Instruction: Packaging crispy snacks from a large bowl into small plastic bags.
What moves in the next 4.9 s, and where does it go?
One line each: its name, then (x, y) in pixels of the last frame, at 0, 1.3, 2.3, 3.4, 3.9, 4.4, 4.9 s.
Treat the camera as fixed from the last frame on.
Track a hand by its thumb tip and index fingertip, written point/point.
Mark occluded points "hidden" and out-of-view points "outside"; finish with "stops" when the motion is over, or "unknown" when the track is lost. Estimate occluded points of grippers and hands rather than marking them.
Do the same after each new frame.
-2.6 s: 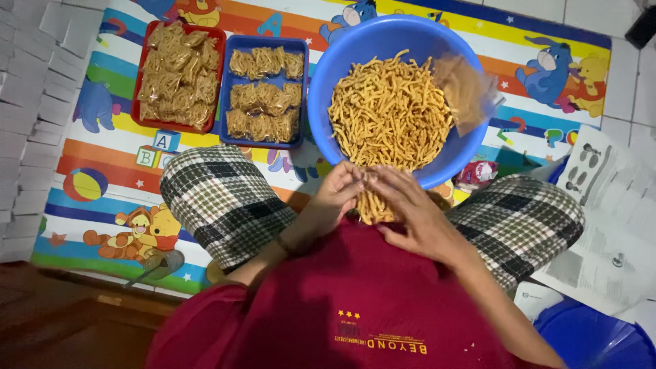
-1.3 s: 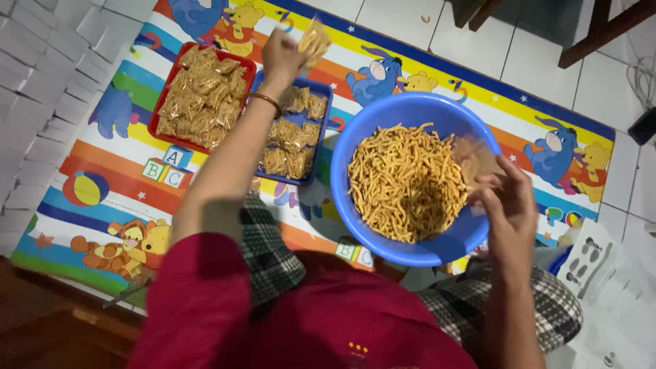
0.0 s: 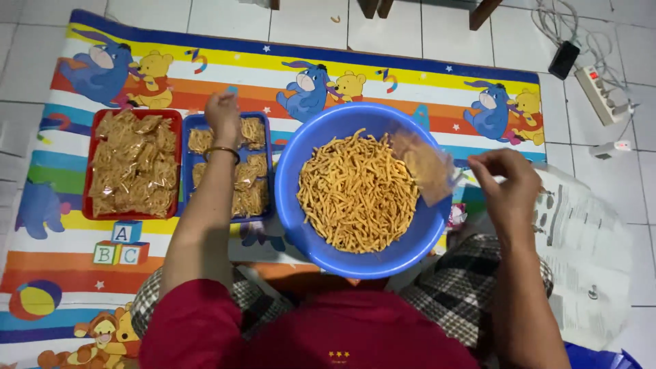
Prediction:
filled clear snack packet: (226, 131) (250, 162) stops
small clear plastic bag: (451, 172) (381, 224) (380, 223) (346, 198) (366, 214) (364, 236) (374, 243)
left hand: (232, 95)/(234, 96) (369, 207)/(362, 186) (372, 211)/(373, 209) (331, 189)/(330, 186) (354, 207)/(355, 207) (354, 221)/(361, 221) (357, 235)/(374, 229)
right hand: (470, 163)/(480, 161) (395, 218)/(399, 205) (387, 212)/(387, 213) (418, 230)/(411, 223) (393, 242)/(403, 221) (395, 242)/(401, 221) (394, 243)/(397, 223)

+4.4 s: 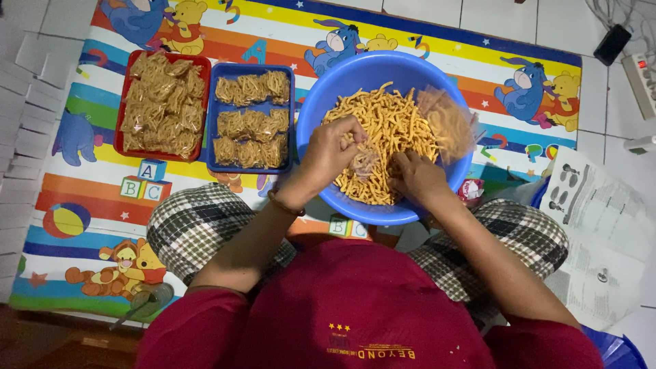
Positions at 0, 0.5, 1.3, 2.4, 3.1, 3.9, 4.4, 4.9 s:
small clear plastic bag: (363, 158) (373, 166) (378, 172) (377, 176) (378, 174) (379, 171) (382, 168) (386, 167)
left hand: (353, 145)/(360, 142) (356, 158)/(373, 152) (358, 170)/(371, 157) (373, 161)/(377, 139) (376, 164)/(382, 147) (375, 162)/(380, 133) (370, 158)/(379, 129) (376, 161)/(387, 135)
right hand: (393, 182)/(399, 162) (392, 183)/(396, 165) (399, 179)/(400, 156) (385, 170)/(383, 153) (390, 166)/(384, 152) (388, 171)/(380, 161) (393, 169)/(387, 158) (389, 155)/(395, 148)

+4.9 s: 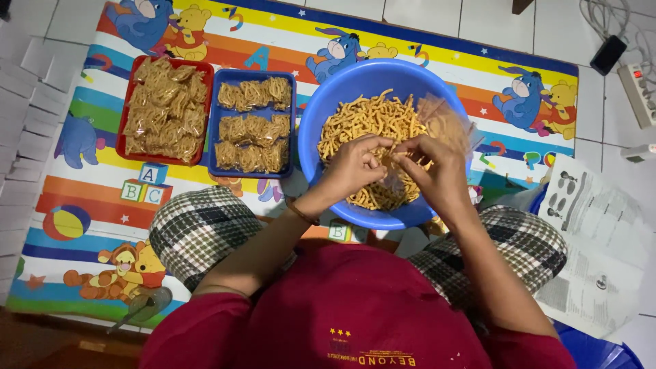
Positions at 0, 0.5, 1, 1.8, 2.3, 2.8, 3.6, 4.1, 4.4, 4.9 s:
small clear plastic bag: (390, 172) (385, 167) (378, 157) (380, 152) (377, 154) (374, 138) (373, 143) (376, 140) (389, 144) (391, 141)
left hand: (379, 166)/(390, 140) (380, 165)/(394, 139) (366, 139)/(384, 135) (358, 133)/(381, 131) (358, 134)/(379, 116) (354, 133)/(367, 118) (356, 140)/(367, 129) (358, 150)/(364, 130) (367, 160)/(374, 140) (375, 164)/(378, 140)
right hand: (392, 160)/(399, 153) (392, 181)/(387, 166) (394, 152)/(399, 128) (404, 156)/(414, 149) (398, 160)/(402, 150) (402, 181)/(400, 169) (386, 185)/(389, 170) (424, 174)/(422, 163) (442, 138)/(442, 127) (434, 123)/(433, 118)

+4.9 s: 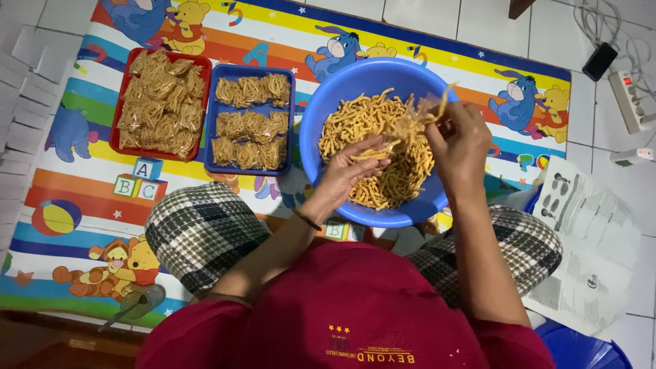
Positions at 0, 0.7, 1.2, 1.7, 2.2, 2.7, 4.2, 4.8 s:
small clear plastic bag: (392, 138) (388, 141) (388, 140) (387, 143) (373, 134) (375, 140) (376, 147) (370, 139)
left hand: (375, 161)/(377, 137) (372, 159)/(375, 134) (370, 153)/(375, 130) (370, 158)/(378, 134) (354, 148)/(359, 125) (361, 154)/(363, 134) (370, 160)/(373, 135) (368, 157)/(366, 129)
right hand: (434, 120)/(434, 116) (414, 146)/(415, 135) (419, 137)/(418, 127) (416, 145)/(412, 136) (430, 124)/(435, 116) (407, 144)/(415, 131) (391, 140)/(403, 129) (396, 162)/(402, 150)

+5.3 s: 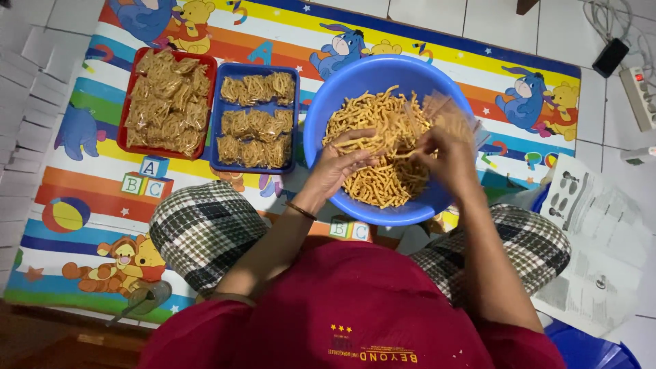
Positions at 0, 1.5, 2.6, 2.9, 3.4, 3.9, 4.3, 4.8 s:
small clear plastic bag: (373, 141) (374, 126) (380, 143) (381, 143) (376, 151) (380, 153) (379, 149) (377, 133)
left hand: (367, 152)/(369, 129) (361, 144)/(362, 125) (373, 163)/(372, 140) (376, 162)/(376, 139) (376, 168)/(376, 148) (380, 169)/(384, 149) (378, 166)/(382, 148) (372, 156)/(373, 138)
right hand: (413, 158)/(420, 148) (418, 133)/(414, 129) (425, 131)/(433, 122) (449, 116)/(453, 109) (396, 136)/(402, 123) (414, 136)/(410, 112) (414, 120)/(419, 103) (427, 135)/(422, 136)

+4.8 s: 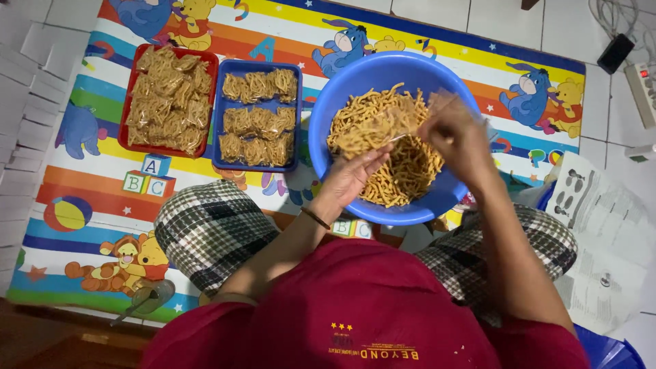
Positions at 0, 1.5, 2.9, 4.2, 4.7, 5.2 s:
small clear plastic bag: (377, 131) (388, 152) (383, 152) (391, 148) (395, 154) (385, 157)
left hand: (373, 154)/(373, 136) (383, 169)/(388, 166) (381, 165)/(386, 147) (365, 147)/(374, 126) (371, 146)/(384, 126) (367, 147)/(381, 138)
right hand: (428, 133)/(423, 134) (422, 128)/(424, 115) (413, 134)/(414, 130) (421, 149)/(418, 145) (420, 159)/(422, 143) (412, 161)/(415, 153)

